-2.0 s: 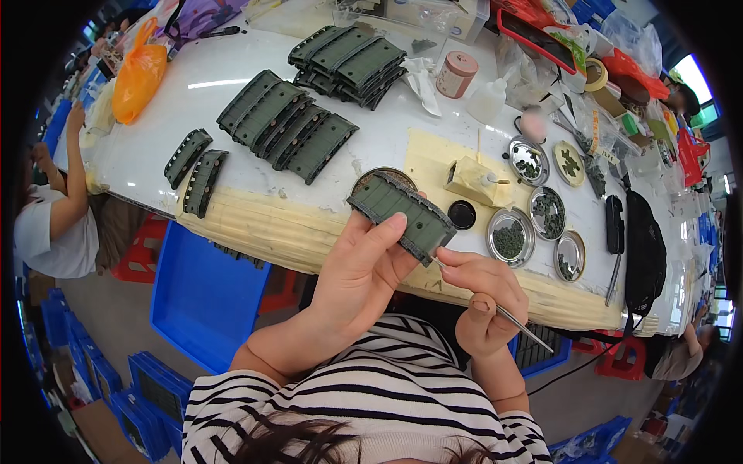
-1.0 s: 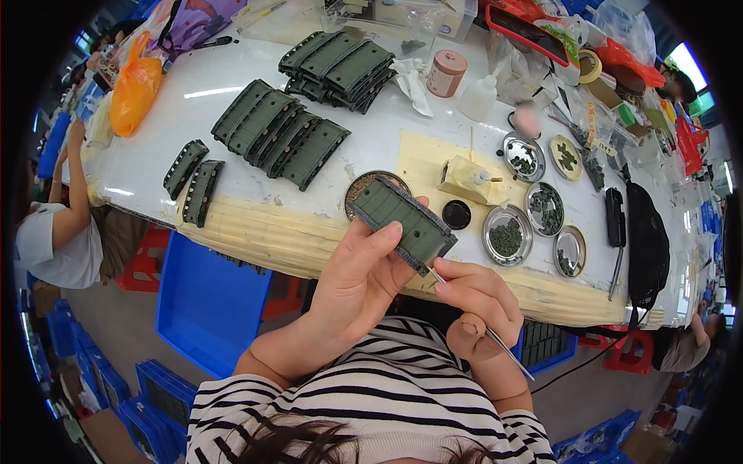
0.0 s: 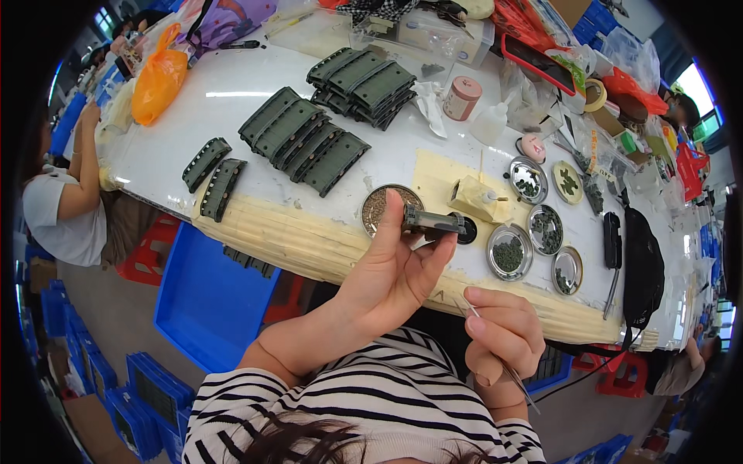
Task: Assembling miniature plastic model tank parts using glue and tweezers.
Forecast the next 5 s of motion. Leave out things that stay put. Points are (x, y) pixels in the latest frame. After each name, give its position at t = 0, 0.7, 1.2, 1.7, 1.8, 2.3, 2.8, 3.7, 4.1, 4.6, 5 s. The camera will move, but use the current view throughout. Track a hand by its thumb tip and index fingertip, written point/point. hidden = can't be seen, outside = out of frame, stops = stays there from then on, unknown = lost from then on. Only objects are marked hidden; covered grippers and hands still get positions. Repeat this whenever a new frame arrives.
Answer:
curved green model tank panel: (434, 222) (439, 220) (443, 230) (441, 235) (440, 235) (438, 235) (438, 237) (437, 240) (439, 241) (443, 215) (441, 197)
metal tweezers: (502, 357) (499, 352) (513, 339) (506, 342) (505, 341) (503, 341) (504, 338) (509, 343) (510, 339) (548, 324) (543, 326)
left hand: (379, 193)/(439, 214) (386, 192)/(443, 216) (411, 203)/(445, 170) (412, 223)/(446, 169) (411, 223)/(444, 170) (407, 226)/(443, 169) (407, 227)/(447, 175) (410, 237)/(445, 173) (413, 229)/(452, 178) (385, 182)/(444, 193) (399, 169)/(447, 193)
right hand: (459, 380)/(468, 321) (446, 360)/(464, 310) (491, 364)/(482, 295) (460, 350)/(478, 297) (458, 350)/(477, 296) (458, 349)/(474, 295) (457, 342)/(470, 300) (478, 366)/(475, 304) (465, 355)/(472, 304) (556, 327)/(524, 296) (548, 333)/(521, 294)

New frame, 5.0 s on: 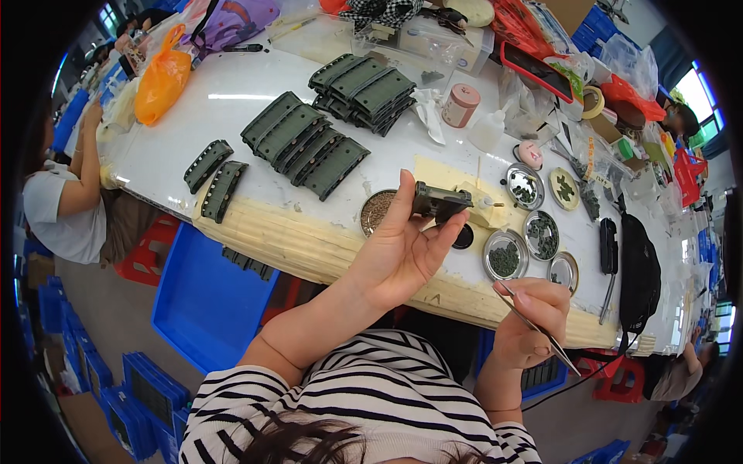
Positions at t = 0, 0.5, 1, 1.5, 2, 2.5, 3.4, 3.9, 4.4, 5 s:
curved green model tank panel: (439, 202) (453, 220) (463, 302) (455, 320) (443, 287) (440, 288) (428, 279) (411, 276) (422, 284) (425, 279)
metal tweezers: (537, 328) (545, 322) (522, 336) (560, 287) (570, 257) (564, 252) (552, 297) (509, 313) (456, 323) (478, 327)
left hand: (398, 175)/(445, 199) (406, 189)/(444, 204) (452, 305)/(449, 238) (453, 339)/(473, 309) (446, 299)/(459, 261) (446, 294)/(463, 257) (427, 263)/(427, 289) (402, 258)/(412, 255) (413, 263)/(423, 253) (433, 290)/(441, 254)
right hand: (542, 335)/(516, 297) (535, 342)/(527, 287) (465, 334)/(511, 329) (562, 289)/(554, 257) (552, 250)/(553, 237) (547, 246)/(544, 233) (526, 294)/(520, 276) (468, 310)/(475, 281) (429, 324)/(437, 297) (449, 314)/(464, 288)

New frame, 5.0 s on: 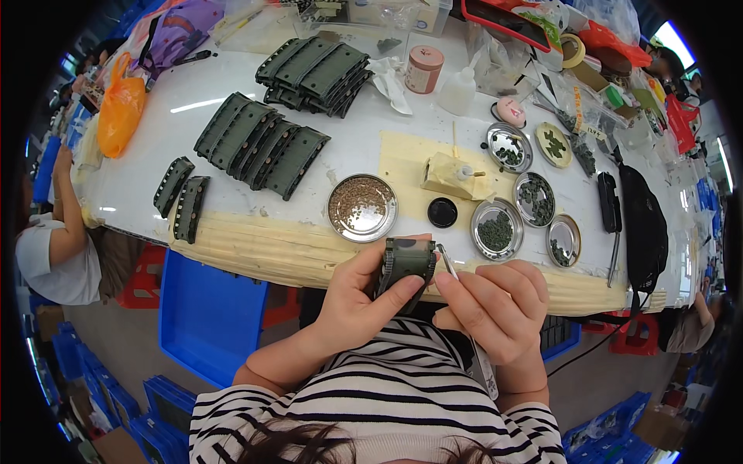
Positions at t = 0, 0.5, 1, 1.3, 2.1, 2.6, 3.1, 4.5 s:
curved green model tank panel: (406, 269) (409, 268) (408, 274) (407, 286) (406, 289) (405, 291) (408, 285) (414, 283)
metal tweezers: (469, 319) (457, 322) (488, 338) (497, 327) (501, 329) (497, 328) (504, 318) (591, 249)
left hand: (417, 281)/(421, 238) (419, 283)/(421, 240) (421, 278)/(428, 240) (414, 283)/(435, 246) (415, 285)/(437, 248) (417, 289)/(437, 250) (421, 286)/(433, 247) (420, 284)/(438, 278)
right hand: (435, 308)/(448, 277) (433, 306)/(444, 277) (447, 329)/(460, 298) (455, 328)/(465, 294) (457, 328)/(465, 295) (454, 325)/(459, 293) (465, 321)/(474, 285) (576, 234)/(573, 234)

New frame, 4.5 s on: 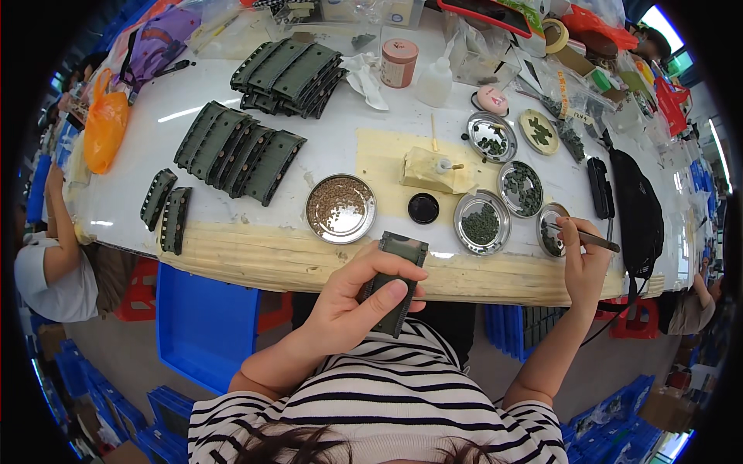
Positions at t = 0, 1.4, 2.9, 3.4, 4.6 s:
curved green model tank panel: (395, 283) (406, 261) (418, 264) (426, 251) (421, 244)
metal tweezers: (583, 237) (479, 322) (464, 314) (449, 341) (436, 351)
left hand: (400, 284)/(419, 276) (406, 255)/(407, 280) (423, 283)/(419, 216) (439, 282)/(404, 204) (453, 300)/(388, 205)
right hand: (566, 223)/(563, 222) (434, 329)/(439, 290) (422, 312)/(428, 276) (426, 316)/(419, 278) (424, 320)/(408, 283)

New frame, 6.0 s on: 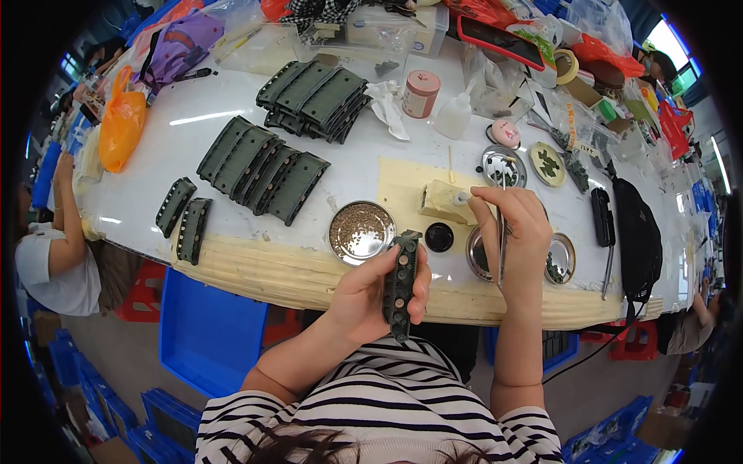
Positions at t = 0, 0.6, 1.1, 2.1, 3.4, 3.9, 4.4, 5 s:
curved green model tank panel: (402, 285) (404, 294) (405, 295) (407, 269) (404, 277) (408, 274) (405, 298) hidden
metal tweezers: (502, 230) (504, 261) (504, 262) (505, 250) (529, 246) (533, 236) (511, 272) (509, 272)
thin glue applicator stick: (471, 196) (450, 247) (451, 246) (480, 197) (479, 215) (490, 207) (460, 261) (459, 260)
left hand: (389, 244)/(422, 256) (392, 254)/(439, 260) (394, 255)/(440, 260) (403, 271)/(412, 229) (424, 293)/(423, 246) (388, 255)/(422, 249) (394, 257)/(442, 272) unknown
right hand: (477, 205)/(485, 192) (471, 240)/(465, 234) (471, 242)/(465, 236) (492, 199)/(501, 193) (501, 206)/(501, 207) (507, 208)/(509, 206) (497, 244)/(482, 244) (486, 244)/(479, 244)

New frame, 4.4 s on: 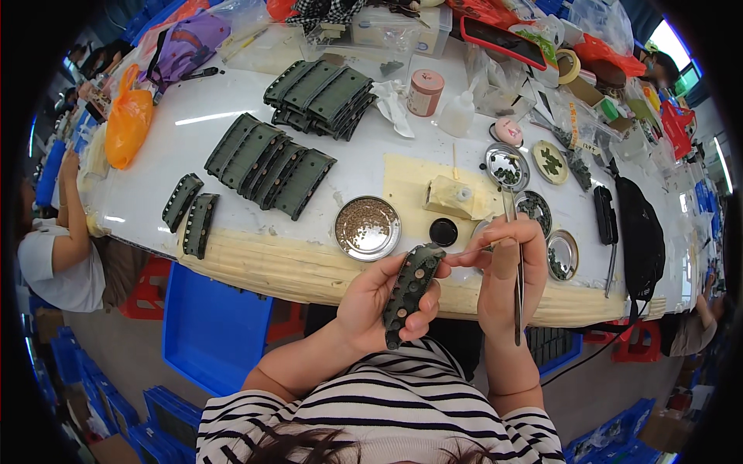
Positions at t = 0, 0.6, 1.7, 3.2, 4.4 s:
curved green model tank panel: (410, 292) hidden (409, 292) (367, 286) (190, 213)
metal tweezers: (515, 264) (513, 265) (519, 227) (528, 251) (528, 273)
thin glue applicator stick: (464, 253) (464, 252) (484, 188) (468, 184) (468, 184)
right hand: (501, 237)/(486, 238) (490, 238)/(484, 238) (499, 187)/(507, 185) (499, 226)/(507, 216) (504, 237)/(507, 229)

